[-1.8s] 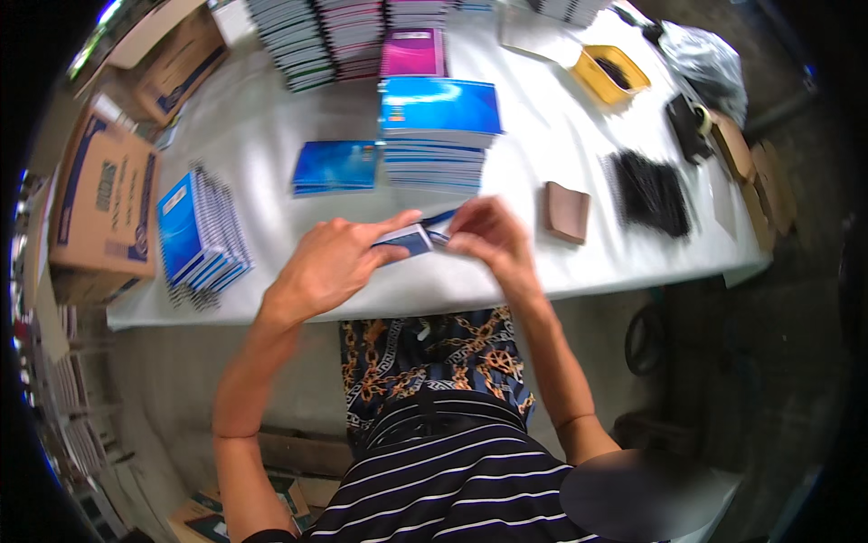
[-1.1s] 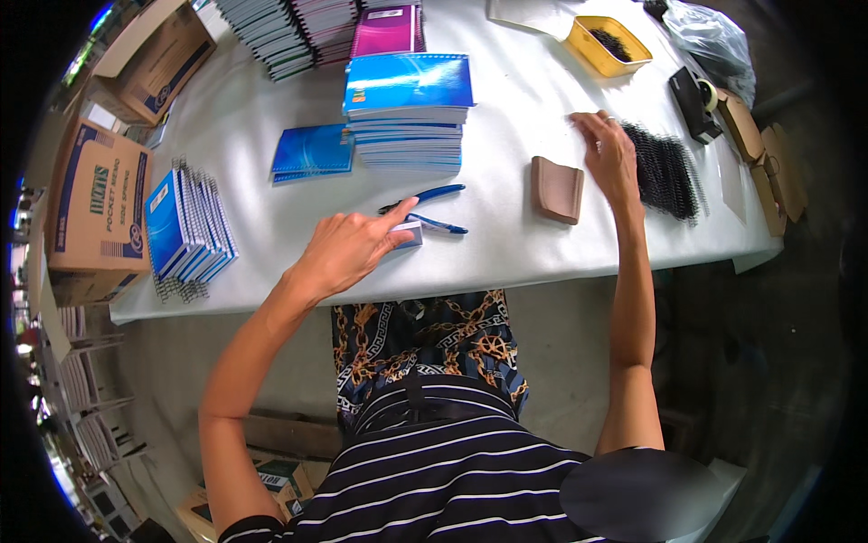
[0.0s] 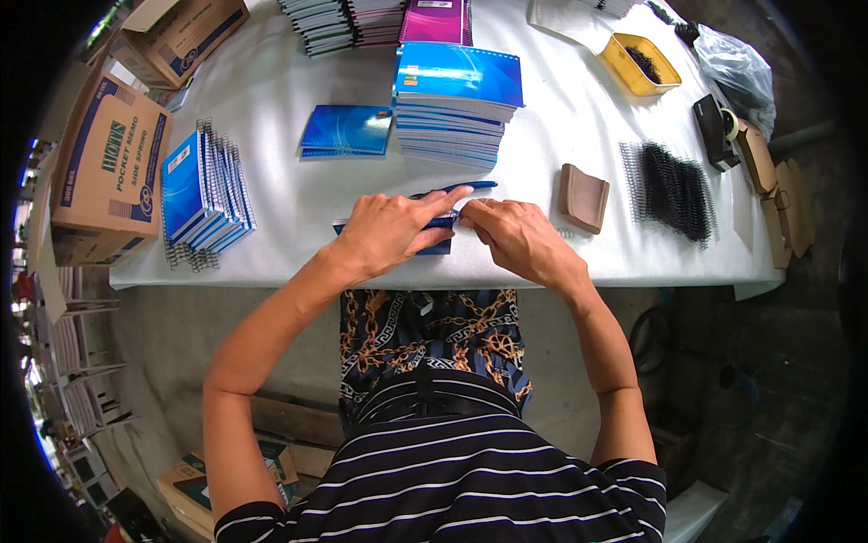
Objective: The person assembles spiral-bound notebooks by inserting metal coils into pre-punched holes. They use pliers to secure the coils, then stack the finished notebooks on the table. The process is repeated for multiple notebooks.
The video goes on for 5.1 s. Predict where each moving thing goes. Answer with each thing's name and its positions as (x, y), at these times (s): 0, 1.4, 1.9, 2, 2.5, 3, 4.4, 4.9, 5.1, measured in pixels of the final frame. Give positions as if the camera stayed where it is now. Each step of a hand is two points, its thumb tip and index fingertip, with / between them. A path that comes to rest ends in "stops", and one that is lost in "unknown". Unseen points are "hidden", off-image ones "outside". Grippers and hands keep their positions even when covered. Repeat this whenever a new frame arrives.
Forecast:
blue pocket notebook: (396, 236) (381, 253) (372, 239) (382, 243) (383, 237) (377, 230) (356, 210) (341, 194) (339, 195)
black spiral coil: (464, 217) (478, 270) (460, 247) (457, 257) (436, 242) (429, 236) (362, 201) (360, 191) (358, 192)
blue-handled pliers: (454, 197) (454, 197) (454, 197) (454, 197) (454, 197) hidden (441, 187) (390, 245) (383, 248)
brown curved pad: (583, 198) (582, 195) (442, 234) (439, 225) (426, 209) (413, 210) (577, 191) stops
left hand: (447, 237)/(470, 185) (423, 273)/(456, 237) (397, 254)/(407, 199) (395, 257)/(406, 200) (388, 244)/(391, 172) (379, 236)/(326, 152) (345, 229)/(348, 179) (360, 227)/(343, 176) (356, 226)/(340, 175)
right hand: (474, 237)/(469, 220) (587, 227)/(577, 183) (464, 239)/(439, 222) (453, 231)/(436, 213) (456, 206)/(420, 200) (422, 214)/(400, 205) (451, 210)/(446, 175) (396, 266)/(382, 230) (391, 264)/(385, 243)

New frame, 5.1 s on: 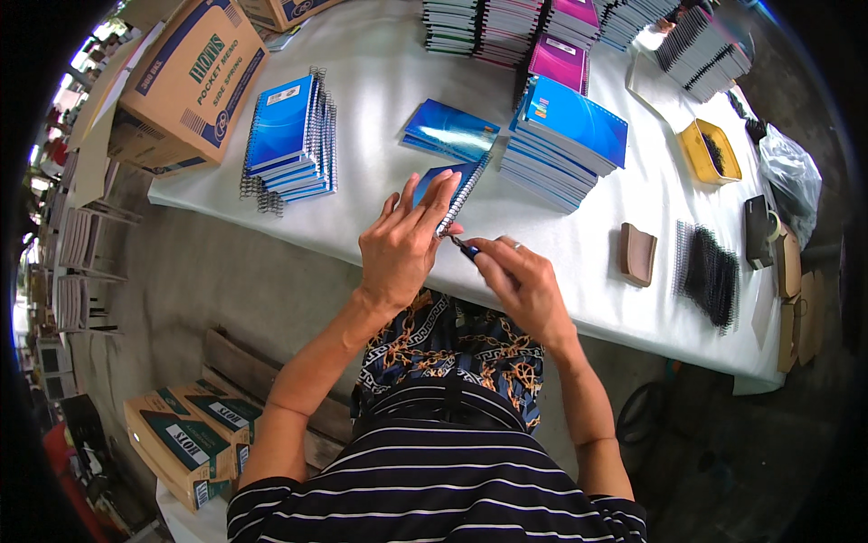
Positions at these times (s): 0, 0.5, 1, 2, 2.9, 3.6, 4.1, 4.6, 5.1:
blue pocket notebook: (446, 190) (286, 90) (278, 114) stops
blue pocket notebook: (452, 129) (452, 129) (455, 139) (489, 237) (483, 231) (479, 231) (450, 257) (460, 251) (467, 240)
black spiral coil: (462, 194) (307, 87) (306, 109) stops
black spiral coil: hidden hidden hidden (675, 247) (551, 234) (562, 247) (517, 289) (541, 271) (539, 275)
blue-handled pliers: (472, 252) (515, 217) (525, 226) stops
brown curved pad: (637, 254) (637, 254) (637, 254) (637, 254) (637, 254) (637, 254) (637, 254) (529, 250) (539, 236)
left hand: (445, 224)/(456, 172) (320, 135)/(304, 79) (391, 207)/(375, 149) (455, 235)/(530, 215) (462, 224)/(532, 201) (463, 229)/(522, 203) (439, 248)/(503, 241) (456, 258)/(498, 212) (469, 246)/(496, 199)
right hand: (473, 269)/(471, 249) (516, 225)/(520, 205) (467, 177)/(460, 160) (673, 234)/(683, 236) (548, 243)/(547, 227) (543, 240)/(550, 233) (602, 275)/(600, 243) (549, 261)/(532, 244) (572, 246)/(534, 235)

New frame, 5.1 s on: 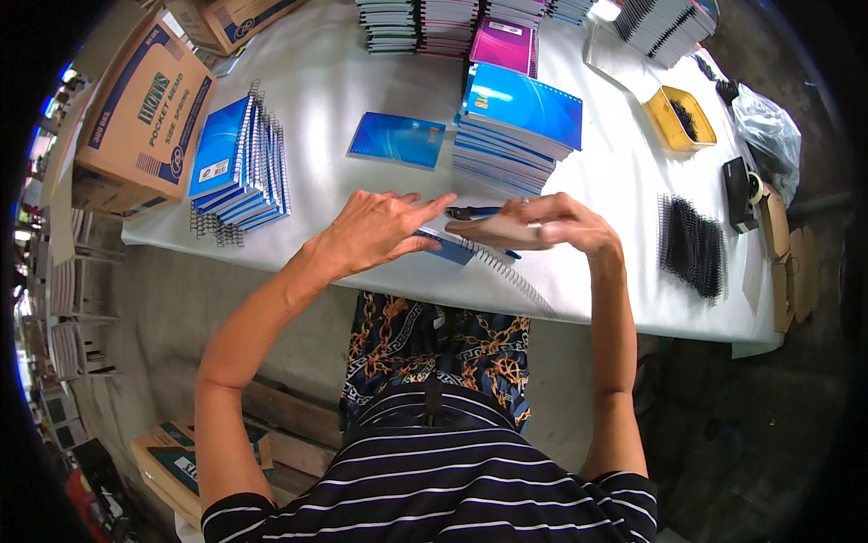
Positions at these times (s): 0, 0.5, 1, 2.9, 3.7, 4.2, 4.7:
blue pocket notebook: (427, 243) (431, 238) (429, 228) (389, 191) (395, 197) (341, 196) (216, 150)
black spiral coil: (505, 271) (503, 265) (492, 246) (396, 194) (419, 200) (374, 196) (264, 126)
blue-handled pliers: (483, 217) (483, 217) (483, 217) (488, 218) (436, 252) (474, 207) (474, 207)
brown curved pad: (496, 232) (493, 232) (470, 219) (617, 230) stops
left hand: (430, 249)/(452, 197) (430, 244)/(440, 196) (429, 233)/(411, 140) (397, 224)/(383, 175) (403, 231)/(400, 186) (312, 241)/(334, 168) (214, 146)/(216, 120)
right hand: (532, 240)/(495, 230) (531, 237)/(492, 224) (491, 225)/(479, 215) (501, 241)/(508, 217) (428, 262)/(424, 250) (408, 200)/(410, 159) (268, 125)/(244, 117)

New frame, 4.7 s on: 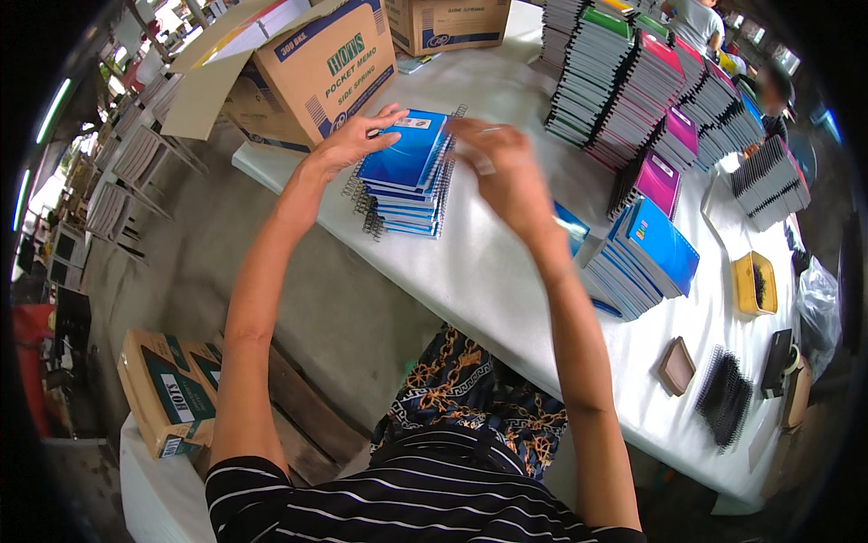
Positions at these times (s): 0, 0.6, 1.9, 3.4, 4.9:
blue pocket notebook: (566, 225) (541, 229) (561, 318) (550, 326) (543, 334)
black spiral coil: hidden hidden hidden (626, 357) (596, 364)
brown curved pad: (677, 367) (677, 367) (677, 367) (677, 367) (595, 349)
left hand: (398, 140)/(403, 116) (486, 216)/(478, 146) (583, 343)/(604, 311) (581, 350)/(603, 312) (543, 351)/(573, 302)
right hand: (469, 157)/(453, 137) (536, 229)/(548, 212) (614, 355)/(625, 335) (604, 356)/(611, 343) (613, 368)/(593, 340)

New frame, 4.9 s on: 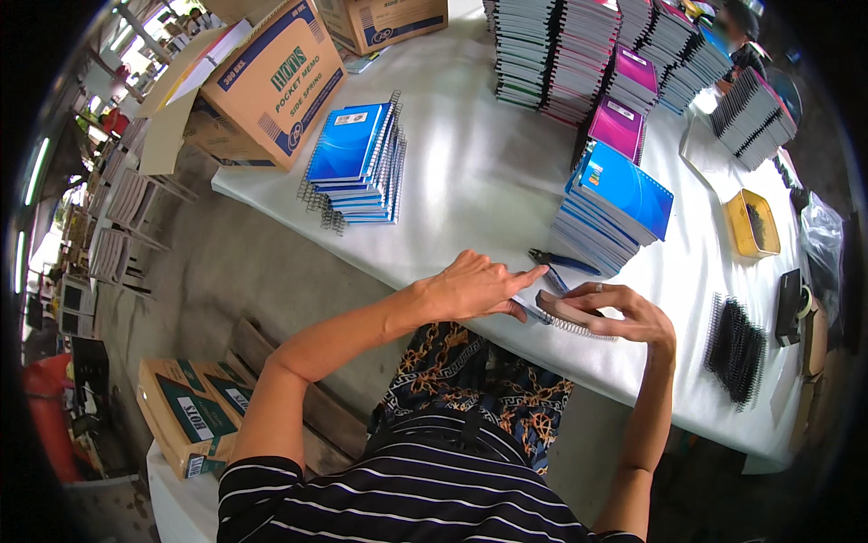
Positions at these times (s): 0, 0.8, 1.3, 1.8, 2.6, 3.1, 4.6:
blue pocket notebook: (515, 303) (524, 290) (521, 287) (520, 280) (524, 281) (528, 281) (480, 221)
black spiral coil: (575, 327) (578, 335) (571, 306) (558, 295) (553, 291) (542, 277) (492, 223)
blue-handled pliers: (560, 267) (560, 267) (560, 267) (560, 267) (560, 267) (560, 267) (489, 282)
brown curved pad: (570, 311) (560, 287) (553, 274) (559, 267) (539, 262) (601, 282) (625, 312)
left hand: (518, 320)/(542, 265) (516, 308)/(537, 243) (521, 290)/(539, 218) (526, 281)/(512, 196) (512, 275)/(503, 203) (509, 273)/(516, 230) (469, 251)/(472, 203)
right hand: (588, 328)/(568, 302) (576, 314)/(555, 285) (569, 288)/(558, 271) (580, 275)/(551, 260) (557, 276)/(543, 258) (603, 303)/(599, 272) (501, 291)/(498, 284)

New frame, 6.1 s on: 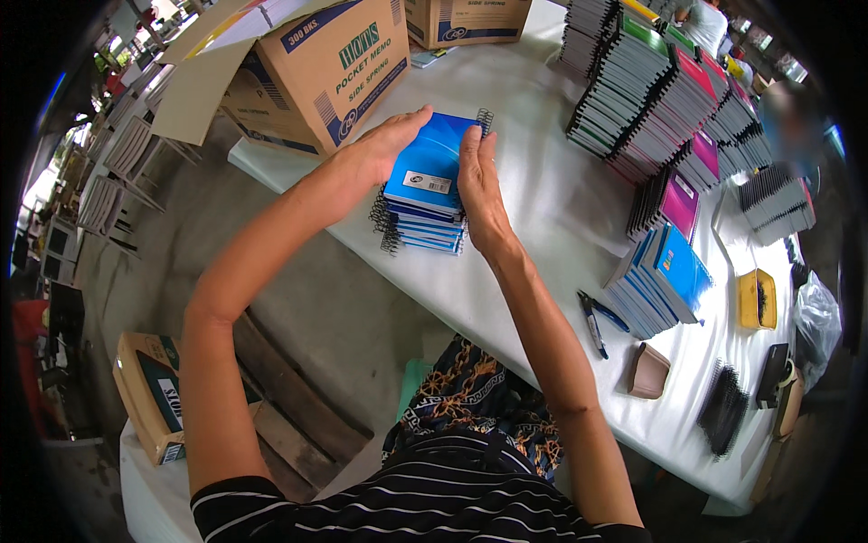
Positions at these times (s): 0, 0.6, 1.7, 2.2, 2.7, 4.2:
blue pocket notebook: (434, 160) (451, 174) (534, 252) stops
black spiral coil: (477, 143) (488, 184) (547, 276) stops
blue-handled pliers: (598, 318) (598, 318) (598, 318) (602, 334) (584, 329) (556, 296)
stack of blue spiral notebooks: (427, 194) (438, 202) (521, 270) stops
left hand: (430, 101)/(446, 126) (436, 142)/(453, 168) (538, 151)/(518, 161) (541, 261)/(540, 226) (584, 253)/(603, 221) (560, 250)/(594, 237)
right hand: (483, 126)/(484, 137) (502, 187)/(472, 180) (543, 298)/(573, 277) (575, 324)/(584, 299) (571, 333)/(582, 327) (578, 281)/(533, 310)

